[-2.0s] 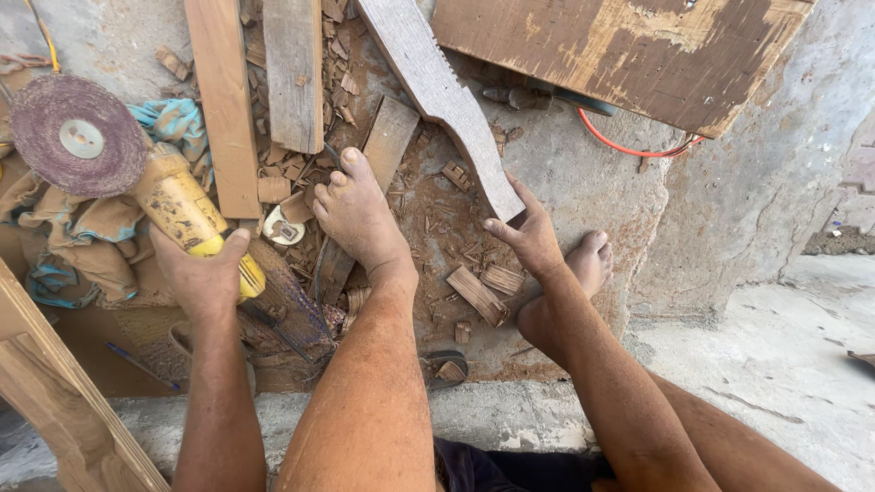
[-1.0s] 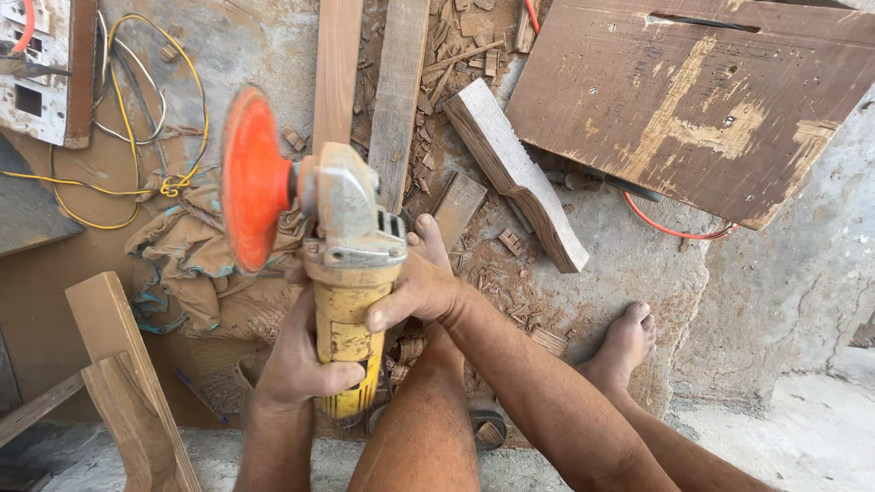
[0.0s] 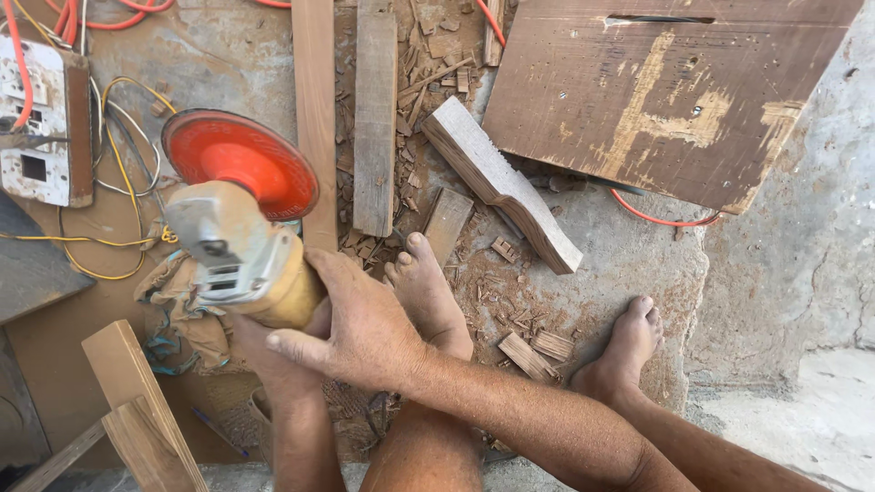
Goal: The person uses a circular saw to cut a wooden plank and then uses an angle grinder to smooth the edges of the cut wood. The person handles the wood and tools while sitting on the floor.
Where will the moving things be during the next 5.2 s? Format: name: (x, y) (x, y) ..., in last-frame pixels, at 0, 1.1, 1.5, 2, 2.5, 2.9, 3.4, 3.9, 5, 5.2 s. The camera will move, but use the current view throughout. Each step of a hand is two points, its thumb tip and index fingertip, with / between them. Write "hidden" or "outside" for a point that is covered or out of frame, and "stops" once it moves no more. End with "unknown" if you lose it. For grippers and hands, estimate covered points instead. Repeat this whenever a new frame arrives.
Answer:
yellow angle grinder with sanding disc: (260, 260) (269, 238) (284, 245) (275, 262) (264, 271) (267, 265) (266, 262) (256, 261) stops
thin yellow wire: (161, 236) (161, 236) (161, 236) (161, 236) (161, 236) (161, 236) (161, 236) (161, 236) (162, 219) (161, 215)
left hand: (327, 293)/(269, 263) (238, 244)/(274, 206) (257, 236)/(283, 194) (246, 250)/(281, 212) (244, 263)/(292, 222) (151, 230)/(157, 231) outside (36, 143)/(11, 131) outside outside
right hand: (279, 344)/(306, 247) (375, 313)/(343, 283) (388, 319)/(380, 267) (369, 338)/(366, 284) (337, 349)/(326, 282) (312, 342)/(331, 261) (323, 344)/(335, 268) (349, 333)/(349, 274) (433, 308)/(429, 284) (432, 308)/(428, 285)

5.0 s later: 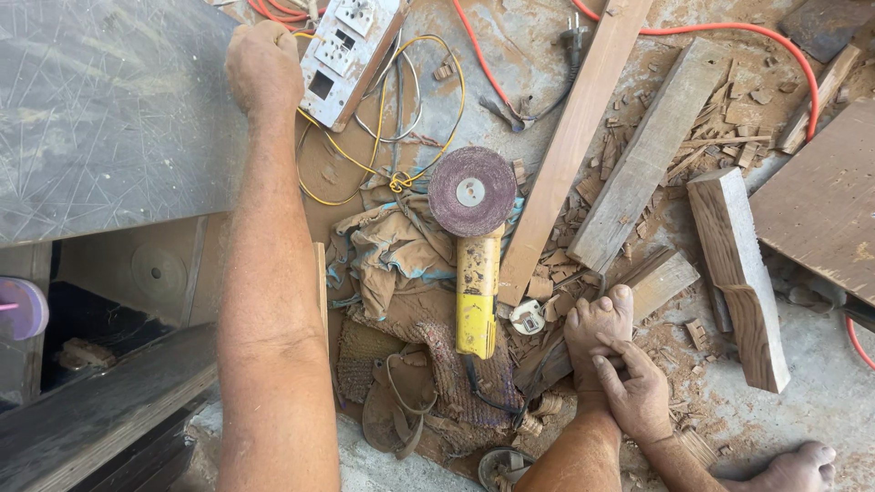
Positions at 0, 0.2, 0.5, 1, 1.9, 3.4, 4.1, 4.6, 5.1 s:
left hand: (282, 33)/(281, 37) (283, 34)/(285, 41) (285, 34)/(287, 39) (290, 34)/(290, 39) (303, 23)/(293, 17) (293, 34)/(300, 19) (288, 42)/(285, 34) (286, 48)/(281, 47) (288, 47)/(278, 47)

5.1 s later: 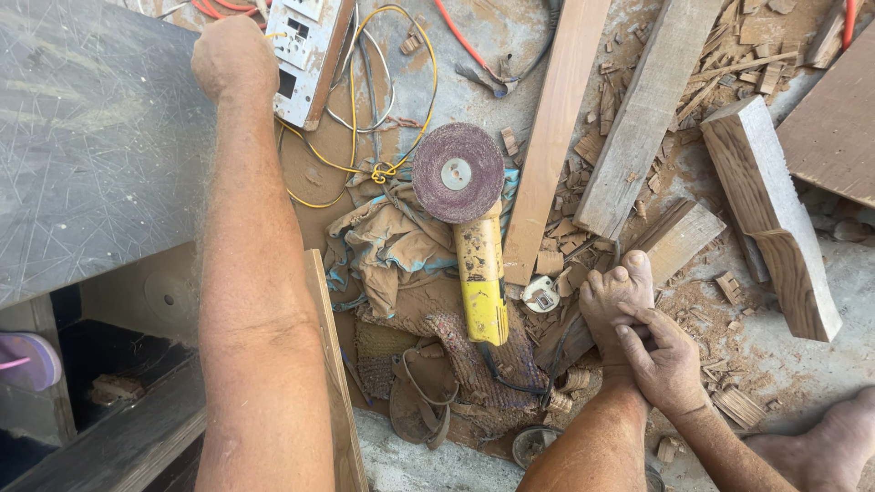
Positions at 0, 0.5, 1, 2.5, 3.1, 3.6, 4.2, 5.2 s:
yellow angle grinder with sanding disc: (476, 238) (476, 238) (476, 238) (476, 238) (491, 243) (536, 226) (530, 257) (509, 220)
thin yellow wire: (380, 172) (381, 175) (383, 173) (400, 186) stops
left hand: (256, 49)/(247, 52) (255, 38)/(254, 45) (281, 34)/(269, 36) (403, 194)/(385, 191) (557, 337)/(552, 284) (650, 353)/(611, 275) (647, 322)/(619, 249) (600, 242)/(604, 200)
right hand: (620, 330)/(622, 307) (620, 332)/(624, 307) (621, 331)/(626, 307) (626, 322)/(627, 299) (589, 306)/(560, 259) (608, 328)/(605, 236) (728, 393)/(650, 298) (729, 327)/(765, 280)

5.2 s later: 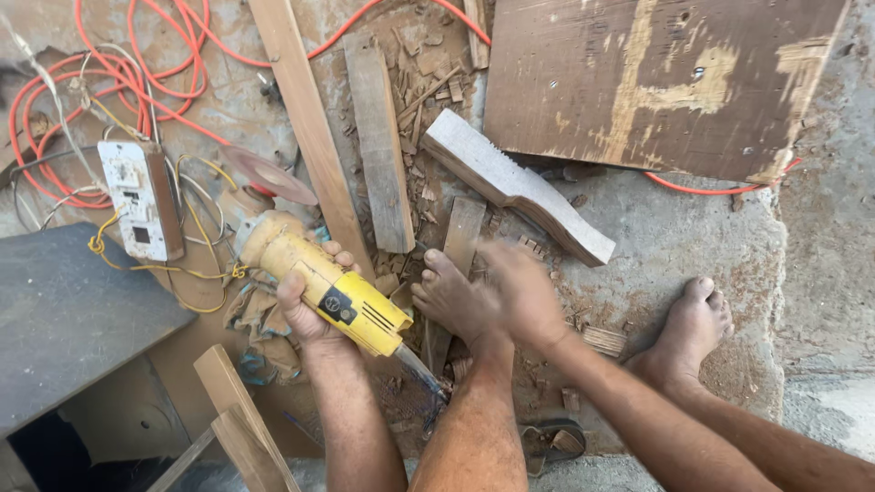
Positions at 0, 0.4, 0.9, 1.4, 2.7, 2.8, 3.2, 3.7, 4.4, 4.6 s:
yellow angle grinder with sanding disc: (304, 267) (319, 280) (312, 286) (308, 274) (346, 231) (340, 231) (336, 224) (293, 240) (358, 242) (365, 229)
curved, notched wooden piece: (517, 187) (503, 173) (447, 172) (415, 178) (417, 197) (412, 195) (407, 193) (402, 188) (427, 200) (432, 201)
left hand: (295, 276)/(314, 237) (330, 293)/(331, 264) (331, 301)/(314, 270) (340, 294)/(296, 270) (372, 258)/(308, 224) (368, 255)/(304, 223) (360, 249)/(299, 218) (330, 258)/(269, 241) (387, 273)/(326, 235) (389, 262)/(332, 224)
right hand: (478, 283)/(479, 238) (555, 244)/(578, 199) (519, 223)/(511, 170) (483, 219)/(472, 178) (469, 235)/(466, 208) (470, 235)/(467, 209) (472, 239)/(471, 208) stops

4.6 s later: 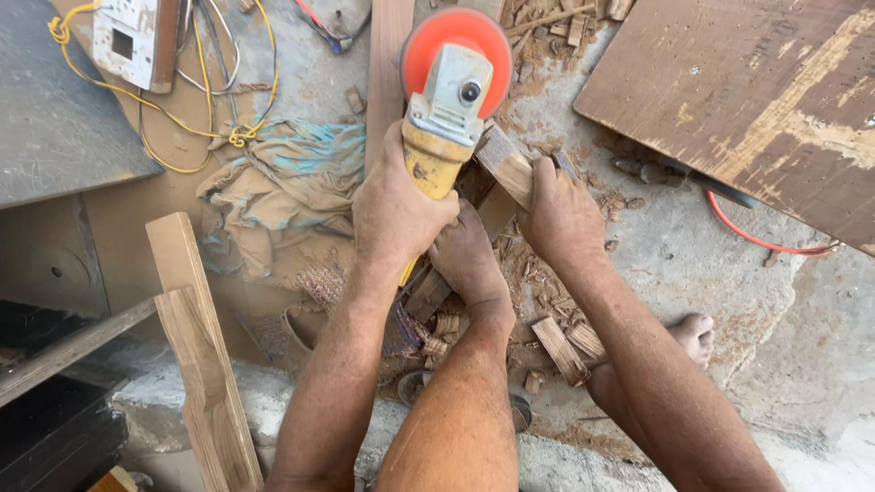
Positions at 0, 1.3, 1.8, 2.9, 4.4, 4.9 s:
yellow angle grinder with sanding disc: (437, 148) (423, 171) (429, 152) (436, 145) (450, 192) (444, 188)
curved, notched wooden piece: (495, 148) (497, 151) (490, 143) (501, 155) (532, 165) (527, 161)
left hand: (450, 196)/(403, 125) (448, 211)/(393, 141) (448, 197)/(394, 130) (448, 188)/(399, 114) (460, 238)/(400, 161) (455, 232)/(397, 153)

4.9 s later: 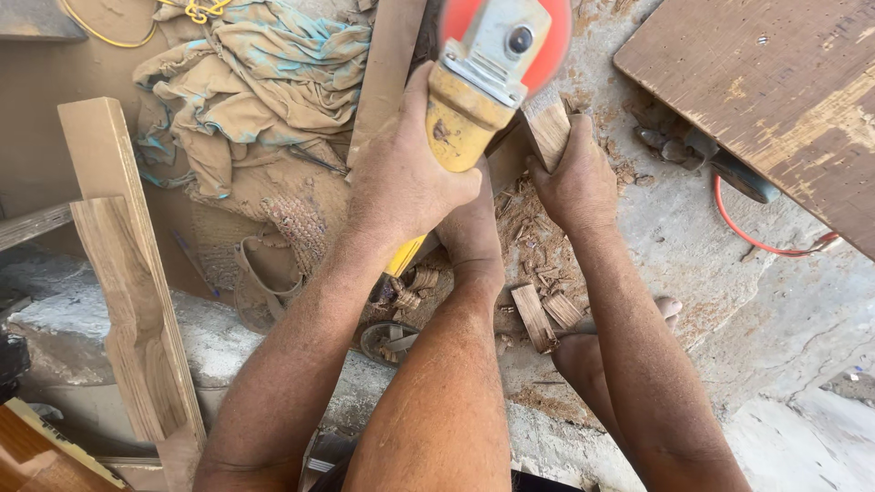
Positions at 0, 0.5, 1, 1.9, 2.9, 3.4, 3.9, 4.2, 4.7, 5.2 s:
yellow angle grinder with sanding disc: (468, 116) (477, 102) (484, 92) (474, 102) (487, 90) (480, 106) (484, 116) (459, 49) (444, 84) (435, 86)
curved, notched wooden piece: (543, 112) (538, 110) (537, 109) (537, 96) (539, 104) (538, 111) (542, 123) (533, 83) (554, 89) (561, 84)
left hand: (468, 171)/(423, 61) (471, 158)/(431, 48) (472, 151)/(434, 33) (468, 153)/(425, 43) (477, 145)/(443, 27) (476, 147)/(440, 31) (477, 150)/(442, 36) (459, 88)/outside (462, 141)/(393, 15) (457, 151)/(394, 38)
right hand: (530, 165)/(569, 127) (529, 166)/(565, 134) (528, 168)/(566, 134) (531, 165)/(568, 132) (531, 161)/(568, 129) (534, 161)/(570, 129) (537, 158)/(573, 122) (530, 171)/(568, 134) (536, 169)/(566, 120) (538, 163)/(563, 109)

